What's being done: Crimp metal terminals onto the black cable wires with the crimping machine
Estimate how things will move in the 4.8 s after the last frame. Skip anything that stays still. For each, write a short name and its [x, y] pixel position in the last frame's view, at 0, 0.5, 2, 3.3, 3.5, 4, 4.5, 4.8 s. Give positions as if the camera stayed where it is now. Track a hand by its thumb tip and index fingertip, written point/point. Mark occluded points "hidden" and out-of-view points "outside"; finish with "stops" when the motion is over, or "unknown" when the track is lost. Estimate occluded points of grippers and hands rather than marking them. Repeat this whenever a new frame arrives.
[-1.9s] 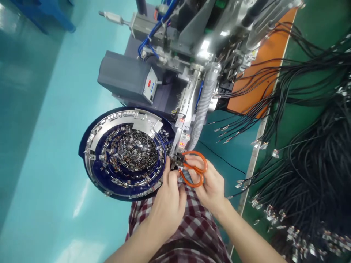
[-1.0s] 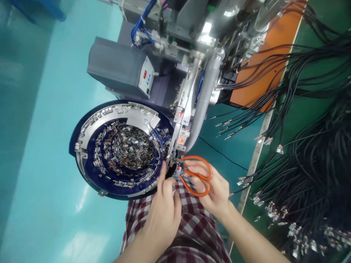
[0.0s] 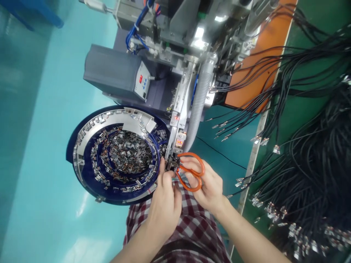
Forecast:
orange-handled scissors: [187, 170] [189, 160] [192, 144] [192, 138] [195, 138] [199, 138] stops
left hand: [174, 186]/[179, 177] [175, 176]/[181, 166] unknown
right hand: [189, 175]/[184, 165] [191, 165]/[186, 155] [193, 151]/[190, 137] [193, 143]/[190, 130] [196, 143]/[192, 131] [200, 144]/[197, 131] [201, 145]/[197, 133] [202, 146]/[198, 134]

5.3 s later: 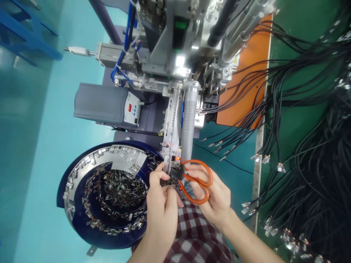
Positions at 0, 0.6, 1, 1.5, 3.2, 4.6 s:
orange-handled scissors: [192, 179] [187, 159] [195, 168] [202, 181] hidden outside
left hand: [172, 189]/[168, 181] [172, 188]/[169, 182] [172, 189]/[169, 181] [175, 189]/[173, 178] [86, 152]/[91, 157] [84, 150]/[87, 165]
right hand: [195, 183]/[189, 174] [188, 165]/[182, 155] [197, 172]/[191, 162] [204, 186]/[200, 176] [232, 258]/[222, 251] [190, 187]/[170, 182]

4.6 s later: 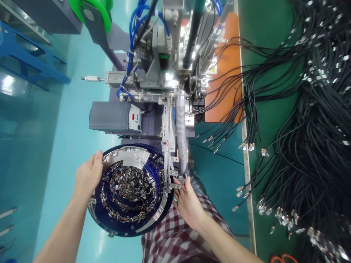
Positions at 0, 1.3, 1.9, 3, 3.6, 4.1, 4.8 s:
left hand: [101, 153]/[104, 166] [99, 156]/[102, 160] [102, 155]/[103, 156] stops

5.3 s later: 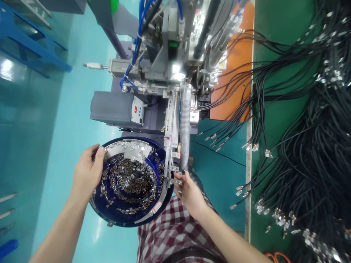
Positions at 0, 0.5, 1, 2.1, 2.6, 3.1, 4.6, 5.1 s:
orange-handled scissors: [277, 259] [277, 259] [277, 259] [277, 259] outside hidden [179, 161] [179, 156]
left hand: [102, 149]/[100, 144] [103, 149]/[104, 146] [100, 147]/[105, 151] unknown
right hand: [187, 170]/[174, 173] [186, 170]/[174, 173] [186, 171]/[175, 174] [202, 201]/[196, 196] outside/[276, 261] unknown

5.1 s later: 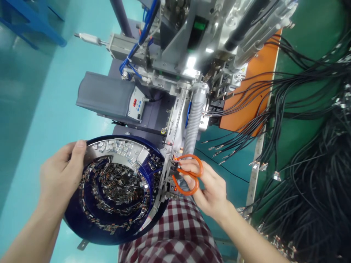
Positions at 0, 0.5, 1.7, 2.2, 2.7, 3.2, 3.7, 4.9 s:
orange-handled scissors: [185, 173] [188, 165] [225, 237] [212, 260] outside [170, 250] [168, 249] [175, 242]
left hand: [83, 144]/[90, 147] [83, 144]/[89, 148] [84, 145]/[90, 145] [82, 153]/[84, 139] unknown
right hand: [188, 178]/[182, 168] [190, 170]/[184, 161] [223, 231]/[216, 220] unknown

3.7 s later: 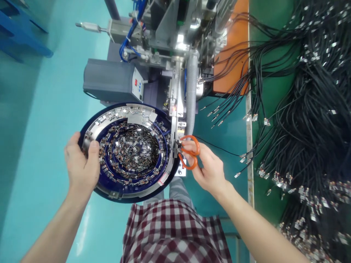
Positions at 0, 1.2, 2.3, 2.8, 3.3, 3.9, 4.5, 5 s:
orange-handled scissors: [187, 150] [192, 149] [189, 137] [189, 132] [189, 126] [190, 118] [191, 114] [188, 114]
left hand: [96, 144]/[76, 134] [97, 144]/[77, 132] [97, 144]/[76, 134] [96, 143]/[75, 133] [86, 137]/[75, 129] [85, 132]/[85, 126] stops
right hand: [189, 157]/[184, 148] [192, 153]/[189, 144] [190, 141]/[187, 131] [190, 137]/[187, 127] [190, 131]/[187, 122] [190, 122]/[188, 113] [191, 117]/[189, 109] [190, 117]/[186, 109]

